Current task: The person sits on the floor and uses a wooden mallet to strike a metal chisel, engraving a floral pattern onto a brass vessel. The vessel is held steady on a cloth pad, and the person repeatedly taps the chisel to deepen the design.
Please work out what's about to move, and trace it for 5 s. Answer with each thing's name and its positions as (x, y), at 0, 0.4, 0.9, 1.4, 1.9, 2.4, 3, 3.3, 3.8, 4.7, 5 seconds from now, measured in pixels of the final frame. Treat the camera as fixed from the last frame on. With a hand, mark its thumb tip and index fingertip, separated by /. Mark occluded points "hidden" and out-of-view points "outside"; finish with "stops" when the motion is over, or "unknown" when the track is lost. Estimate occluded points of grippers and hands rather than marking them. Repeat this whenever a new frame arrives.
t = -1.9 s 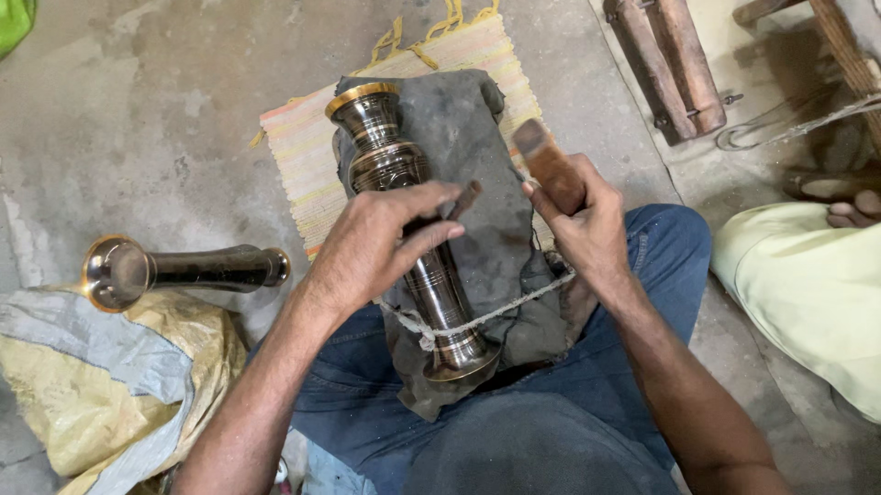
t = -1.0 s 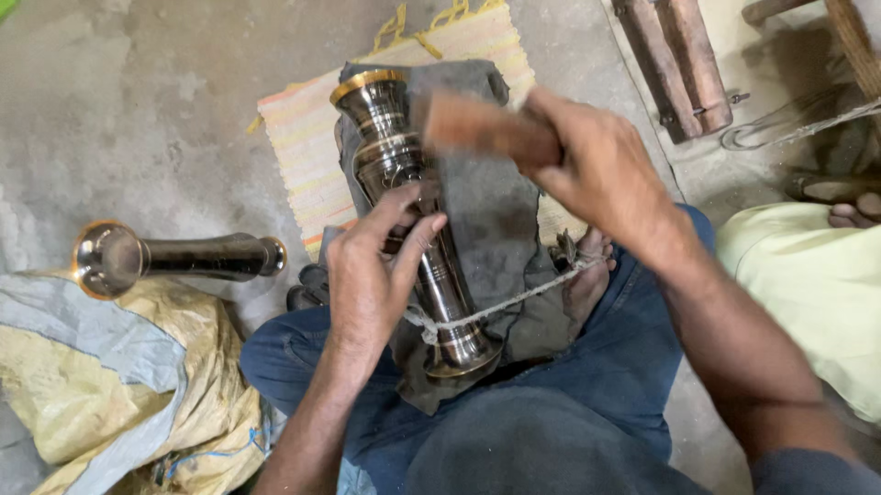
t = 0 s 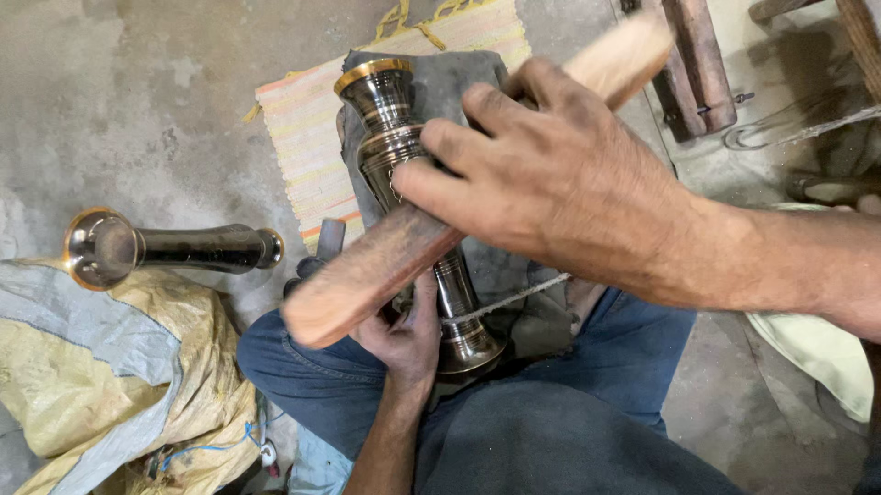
wooden mallet stick: (485, 186) (492, 223) (534, 186) (548, 182) (615, 217) (568, 186) (549, 176) (532, 120) (454, 131) (350, 148) (384, 139)
small metal chisel: hidden hidden hidden (465, 212) (491, 244) (449, 205) (438, 221) (423, 200) (392, 217) (374, 249) (372, 249)
left hand: (422, 270)/(385, 261) (443, 294)/(416, 275) (396, 273)/(369, 266) (466, 237)/(462, 201) (476, 264)/(495, 239) (451, 232)/(447, 193) (451, 237)/(445, 197) (432, 229)/(423, 193) (411, 234)/(395, 212) (383, 241)/(375, 241) (383, 245)/(369, 247)
right hand: (465, 194)/(436, 169) (476, 220)/(453, 202) (476, 195)/(496, 181) (546, 202)/(554, 165) (578, 177)/(597, 182) (552, 164)/(575, 156) (569, 155)/(564, 151) (524, 164)/(549, 134) (478, 140)/(453, 102) (336, 166)/(310, 150) (378, 153)/(334, 140)

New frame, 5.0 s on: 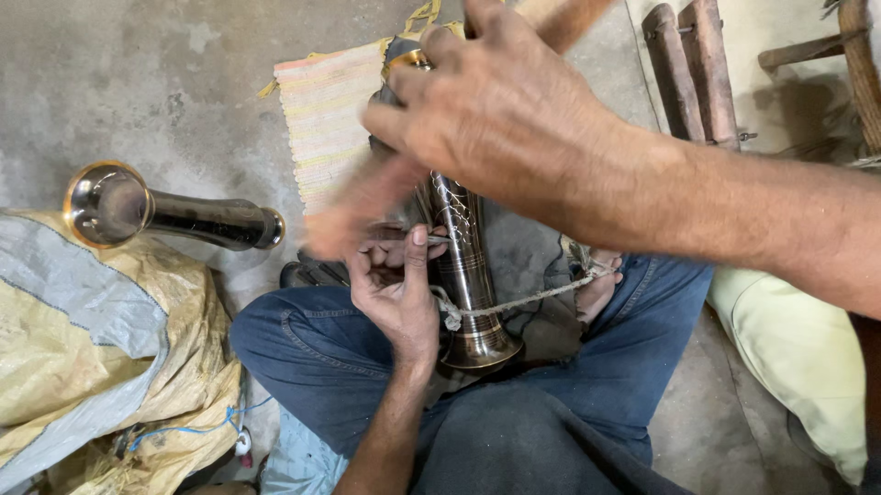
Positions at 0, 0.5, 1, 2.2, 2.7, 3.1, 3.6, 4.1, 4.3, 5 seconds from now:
wooden mallet stick: (454, 124) (520, 105) (565, 154) (606, 170) (513, 128) (468, 101) (455, 106) (424, 120) (417, 114) (563, 130)
small metal chisel: (405, 237) (424, 213) (459, 205) (499, 216) (436, 203) (406, 232) (406, 234) (403, 224) (403, 225) (460, 199)
left hand: (418, 234)/(400, 235) (444, 224)/(422, 202) (482, 227)/(467, 192) (485, 243)/(493, 206) (448, 221)/(437, 192) (422, 232)/(410, 218) (425, 231)/(409, 228) (420, 226)/(401, 221) (421, 223)/(401, 220) (468, 222)/(450, 191)
right hand: (443, 137)/(404, 117) (492, 113)/(479, 89) (575, 160)/(580, 130) (589, 179)/(610, 157) (537, 145)/(524, 101) (450, 115)/(429, 91) (448, 116)/(412, 102) (402, 123)/(385, 104) (406, 106)/(372, 81) (567, 141)/(558, 99)

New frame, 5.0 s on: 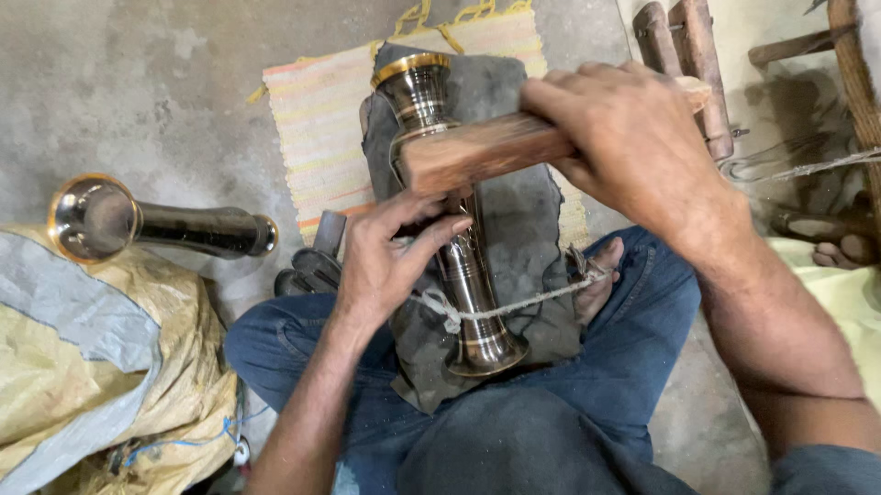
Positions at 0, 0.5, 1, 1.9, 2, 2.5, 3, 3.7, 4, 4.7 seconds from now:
wooden mallet stick: (551, 135) (586, 165) (631, 229) (559, 159) (522, 129) (429, 96) (429, 109) (476, 106) (522, 104) (530, 108)
small metal chisel: (450, 205) (472, 201) (495, 251) (435, 223) (436, 198) (391, 217) (348, 229) (410, 202) (412, 207) (441, 179)
left hand: (459, 228)/(440, 197) (466, 232)/(469, 193) (483, 264)/(502, 238) (448, 237)/(440, 212) (444, 227)/(427, 194) (406, 219)/(395, 198) (362, 225)/(350, 216) (431, 205)/(397, 187) (432, 206)/(404, 190) (465, 200)/(439, 159)
right hand: (555, 145)/(545, 104) (584, 168)/(593, 137) (599, 158)/(626, 162) (559, 143)/(563, 124) (525, 151)/(537, 115) (424, 107)/(391, 76) (422, 173)/(442, 57) (490, 123)/(477, 69) (496, 103)/(482, 73) (554, 136)/(558, 90)

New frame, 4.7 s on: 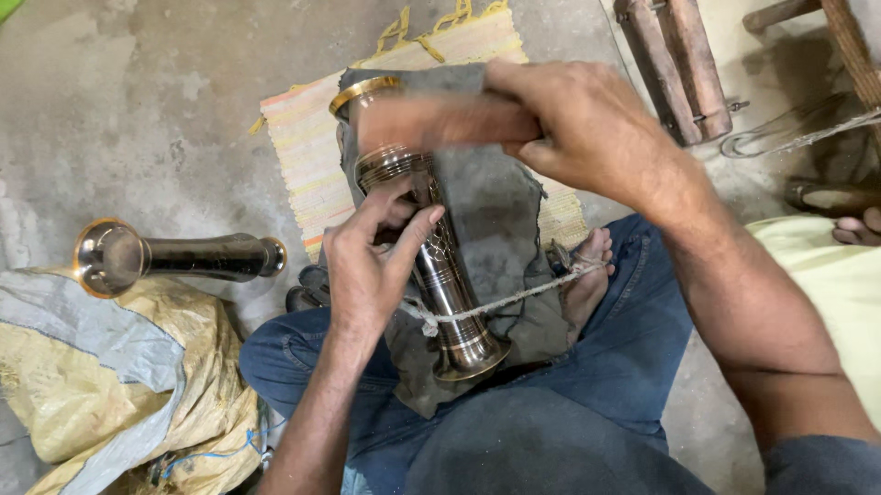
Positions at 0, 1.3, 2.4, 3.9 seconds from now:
wooden mallet stick: (485, 121) (605, 181) (489, 126) (532, 125)
small metal chisel: (412, 197) (473, 221) (393, 210) (444, 179)
left hand: (435, 214)/(409, 178) (463, 247)/(480, 212) (401, 222)/(379, 200) (449, 207)/(435, 164)
right hand: (515, 144)/(508, 100) (558, 181)/(578, 180) (491, 128)/(475, 102) (536, 154)/(550, 139)

